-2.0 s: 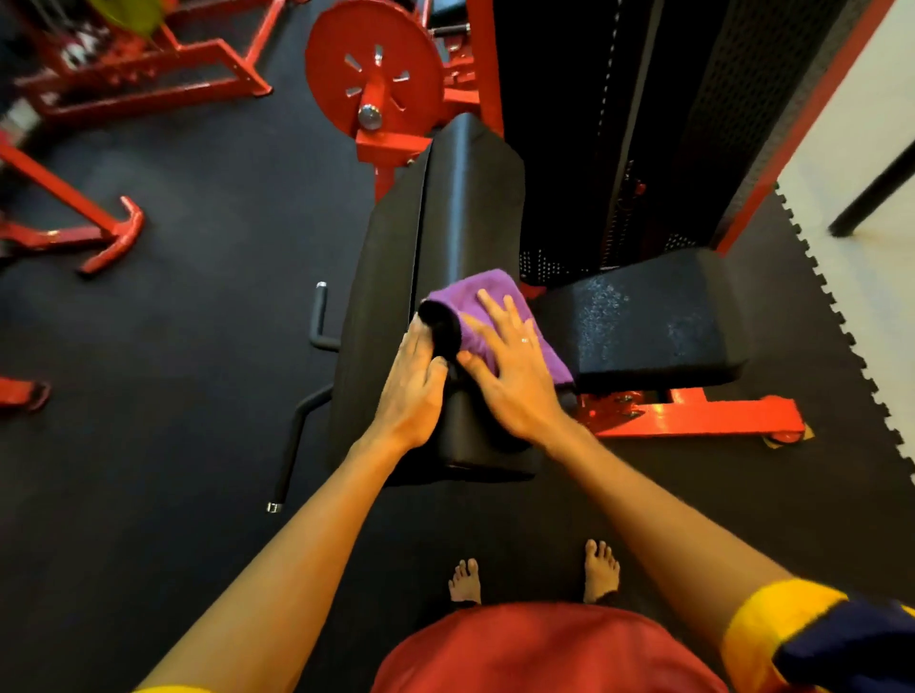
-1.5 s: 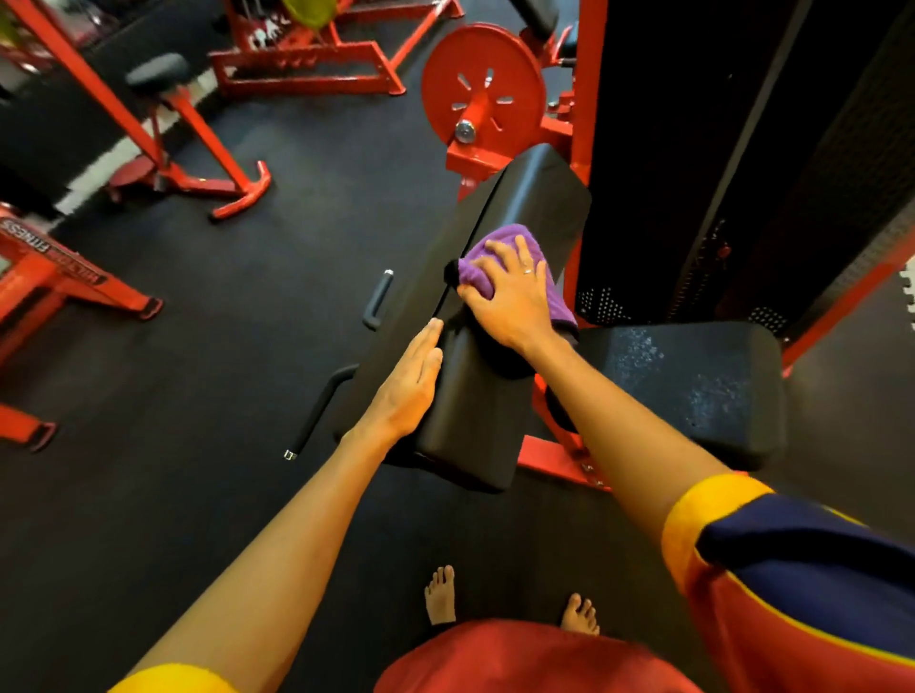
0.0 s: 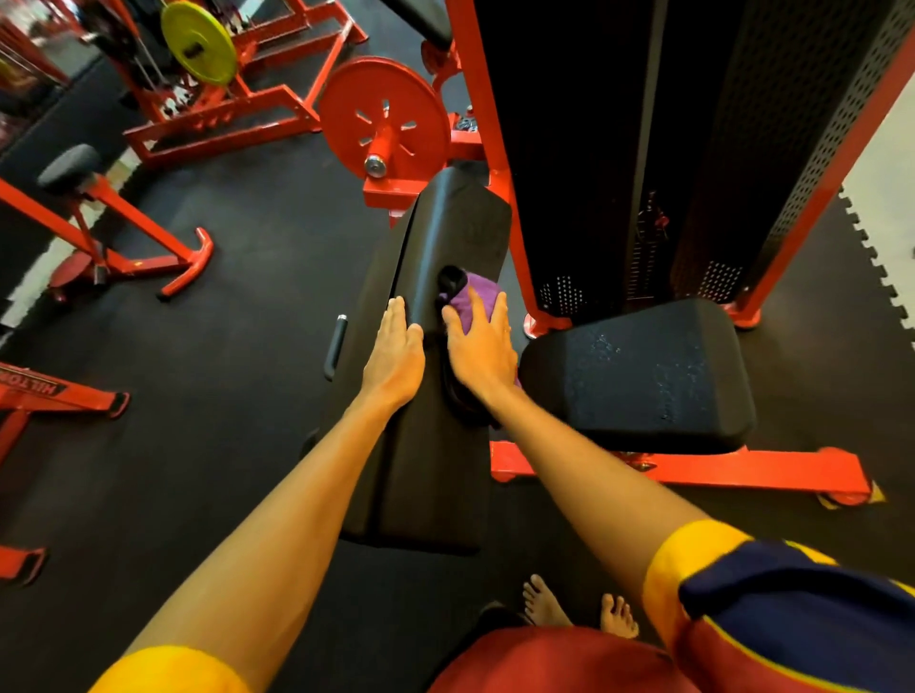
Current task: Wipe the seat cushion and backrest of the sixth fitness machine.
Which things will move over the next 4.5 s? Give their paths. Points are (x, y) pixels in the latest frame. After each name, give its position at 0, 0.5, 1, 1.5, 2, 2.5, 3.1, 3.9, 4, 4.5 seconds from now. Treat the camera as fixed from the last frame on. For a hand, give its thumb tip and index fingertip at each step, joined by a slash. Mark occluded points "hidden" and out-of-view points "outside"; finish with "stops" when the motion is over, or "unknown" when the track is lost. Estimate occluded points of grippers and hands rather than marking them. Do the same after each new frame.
purple and black cleaning cloth: (472, 306) (461, 306) (441, 266) (448, 228) (466, 192) (463, 187) (491, 200) (482, 298) (477, 317) (493, 391)
left hand: (412, 324)/(397, 297) (411, 328)/(394, 296) (413, 332)/(390, 294) (410, 319)/(391, 294) (422, 271)/(401, 253) (446, 224)/(426, 214) (443, 224)/(418, 206) (440, 261)/(410, 246) (433, 284)/(400, 272) (457, 395)/(417, 366)
right hand: (447, 310)/(474, 284) (434, 325)/(449, 292) (414, 308)/(408, 286) (412, 263)/(413, 248) (433, 202)/(442, 182) (436, 186)/(447, 170) (484, 180)/(513, 188) (464, 296)/(500, 293) (459, 318)/(497, 310) (479, 402)/(507, 374)

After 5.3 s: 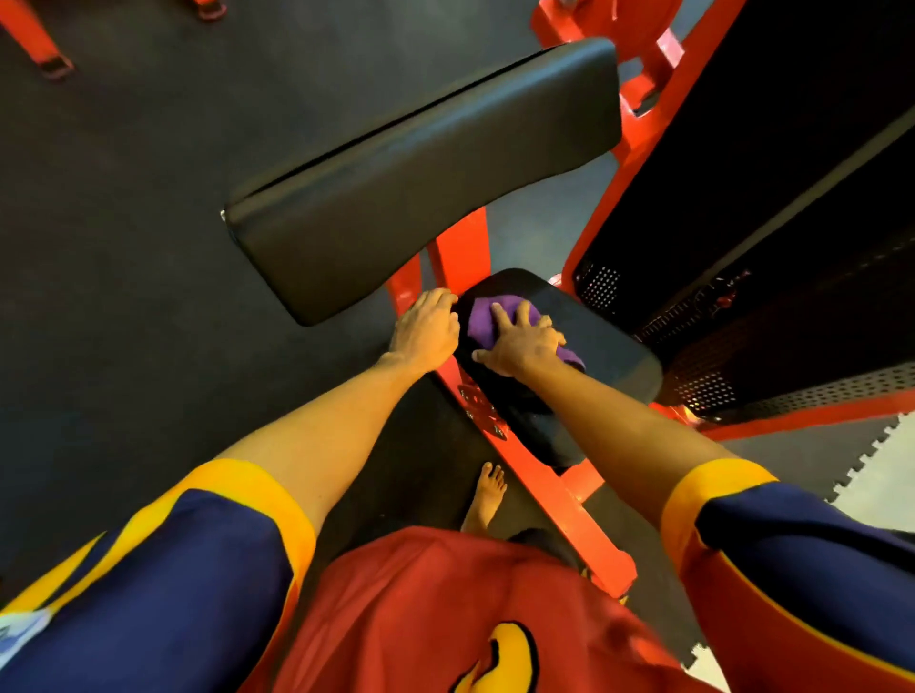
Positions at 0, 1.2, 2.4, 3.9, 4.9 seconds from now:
purple and black cleaning cloth: (508, 326) (503, 330) (553, 300) (577, 309) (563, 345)
left hand: (449, 320)/(447, 304) (441, 320)/(446, 323) (476, 316)/(474, 299) (499, 302)/(494, 278) (491, 315)/(496, 291)
right hand: (474, 352)/(500, 305) (468, 377)/(458, 337) (516, 315)/(532, 285) (540, 294)/(563, 284) (520, 347)/(572, 327)

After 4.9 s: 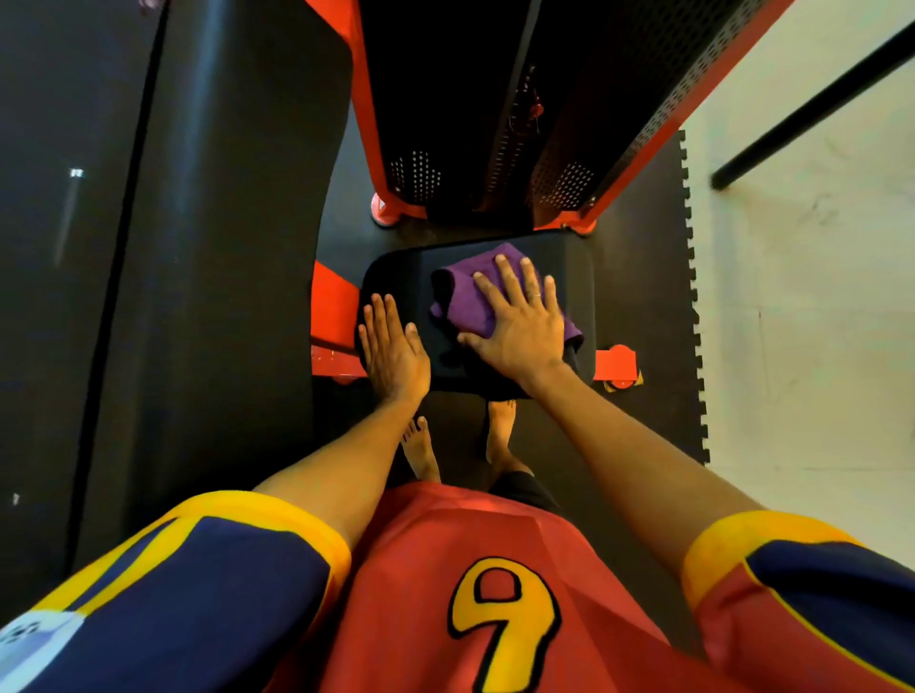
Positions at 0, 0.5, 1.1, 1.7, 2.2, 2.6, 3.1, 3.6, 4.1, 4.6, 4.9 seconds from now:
purple and black cleaning cloth: (493, 296) (498, 348) (480, 360) (532, 367) (541, 365) (573, 348) (577, 328) (571, 309) (580, 247) (549, 224) (525, 223)
left hand: (405, 327)/(382, 300) (410, 345)/(386, 313) (410, 345)/(386, 313) (413, 343)/(389, 315) (461, 332)/(462, 294) (493, 320)/(486, 283) (494, 315)/(487, 281) (490, 312)/(486, 268) (498, 294)/(490, 257) (499, 281)/(486, 246) (498, 281)/(483, 252)
right hand: (463, 333)/(482, 272) (473, 401)/(465, 334) (491, 403)/(472, 353) (532, 393)/(516, 346) (534, 408)/(541, 346) (549, 353)/(593, 327) (550, 330)/(590, 307) (528, 327)/(570, 292) (559, 259)/(593, 241) (533, 227)/(545, 221) (516, 239)/(527, 221)

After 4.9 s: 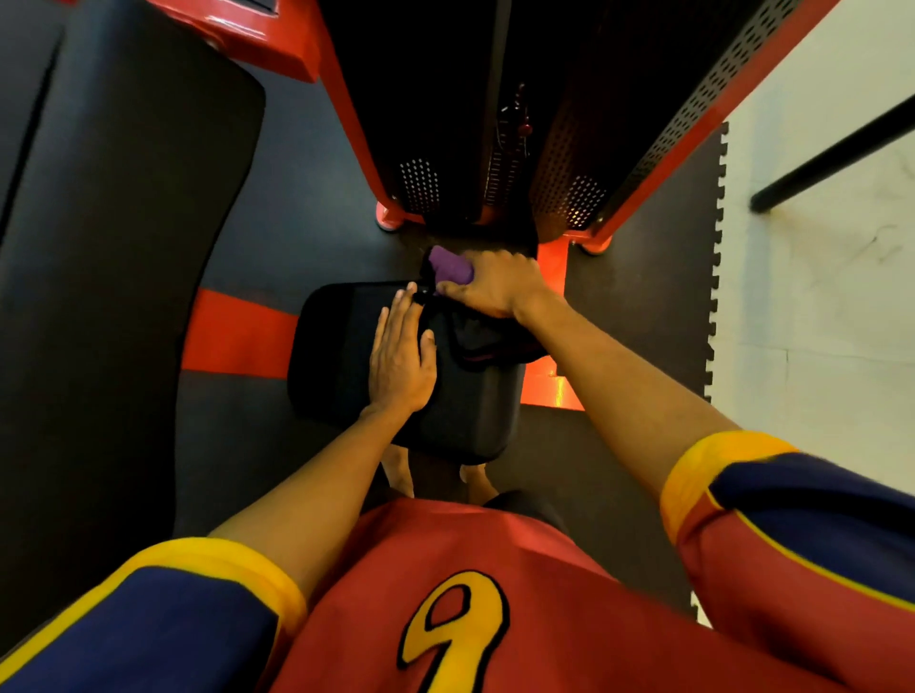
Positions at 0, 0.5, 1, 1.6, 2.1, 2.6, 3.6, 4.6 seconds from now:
purple and black cleaning cloth: (460, 272) (460, 286) (426, 287) (362, 287) (406, 283) (364, 293) (355, 354) (350, 468)
left hand: (423, 331)/(415, 297) (410, 333)/(390, 293) (362, 345)/(333, 317) (356, 355)/(335, 324) (355, 343)/(335, 318) (358, 353)/(334, 329) (375, 455)/(352, 442) (360, 538)/(358, 524)
right hand: (443, 290)/(467, 267) (414, 306)/(430, 265) (384, 315)/(391, 273) (342, 312)/(348, 268) (395, 305)/(404, 259) (376, 329)/(362, 284) (362, 413)/(329, 374) (370, 490)/(324, 490)

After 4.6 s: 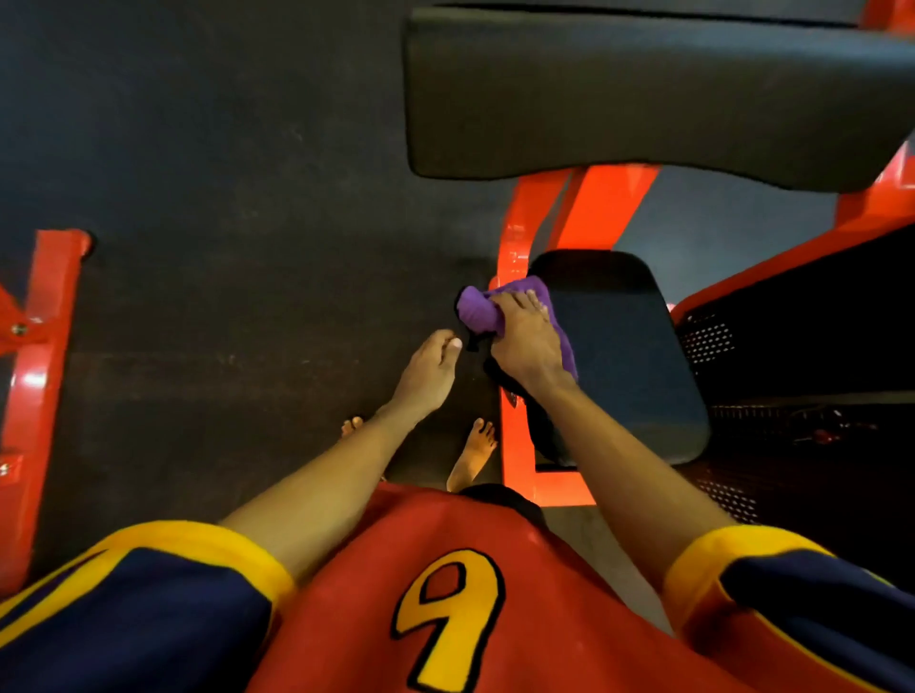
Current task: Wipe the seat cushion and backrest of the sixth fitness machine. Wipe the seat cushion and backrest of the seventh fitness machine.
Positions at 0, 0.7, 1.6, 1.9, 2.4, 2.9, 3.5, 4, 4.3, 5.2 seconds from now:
purple and black cleaning cloth: (512, 317) (253, 227) outside outside outside outside outside outside outside outside
left hand: (452, 336)/(451, 332) (223, 198)/(234, 209) outside outside outside outside outside outside outside outside
right hand: (494, 338)/(488, 298) (257, 187)/(271, 189) outside outside outside outside outside outside outside outside

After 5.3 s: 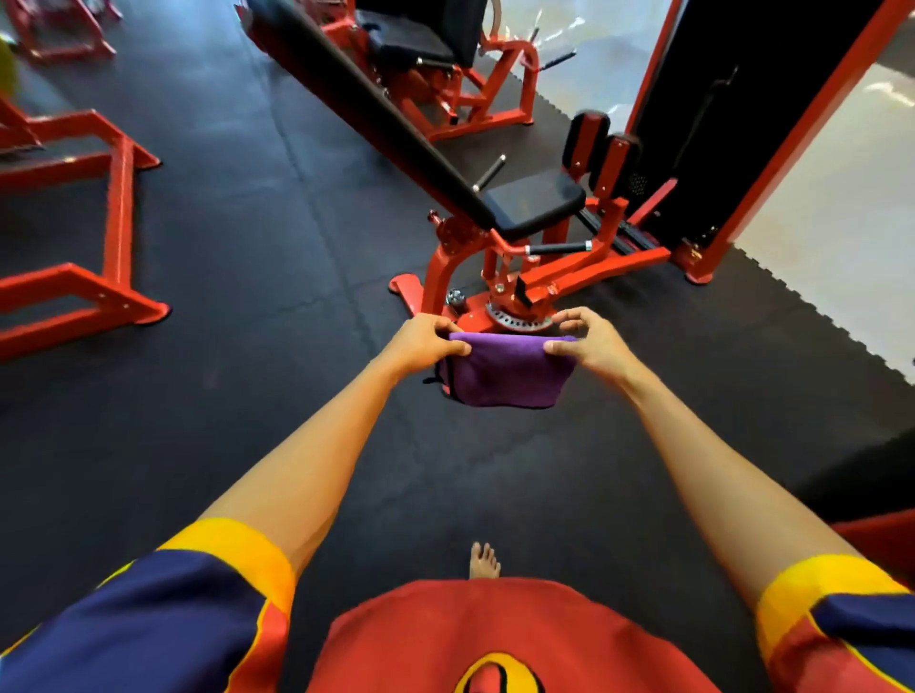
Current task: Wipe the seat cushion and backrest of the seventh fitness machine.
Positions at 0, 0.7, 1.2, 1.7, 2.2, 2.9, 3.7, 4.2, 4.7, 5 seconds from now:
purple and black cleaning cloth: (506, 370) (484, 182) (424, 46) (316, 11) (286, 4) (286, 6) outside outside (296, 6) (317, 27)
left hand: (467, 350)/(464, 345) (466, 170)/(475, 160) (344, 38)/(355, 23) outside outside outside outside outside outside outside
right hand: (545, 351)/(554, 326) (489, 159)/(480, 170) (420, 40)/(417, 44) outside outside outside outside outside outside (312, 3)/(322, 13)

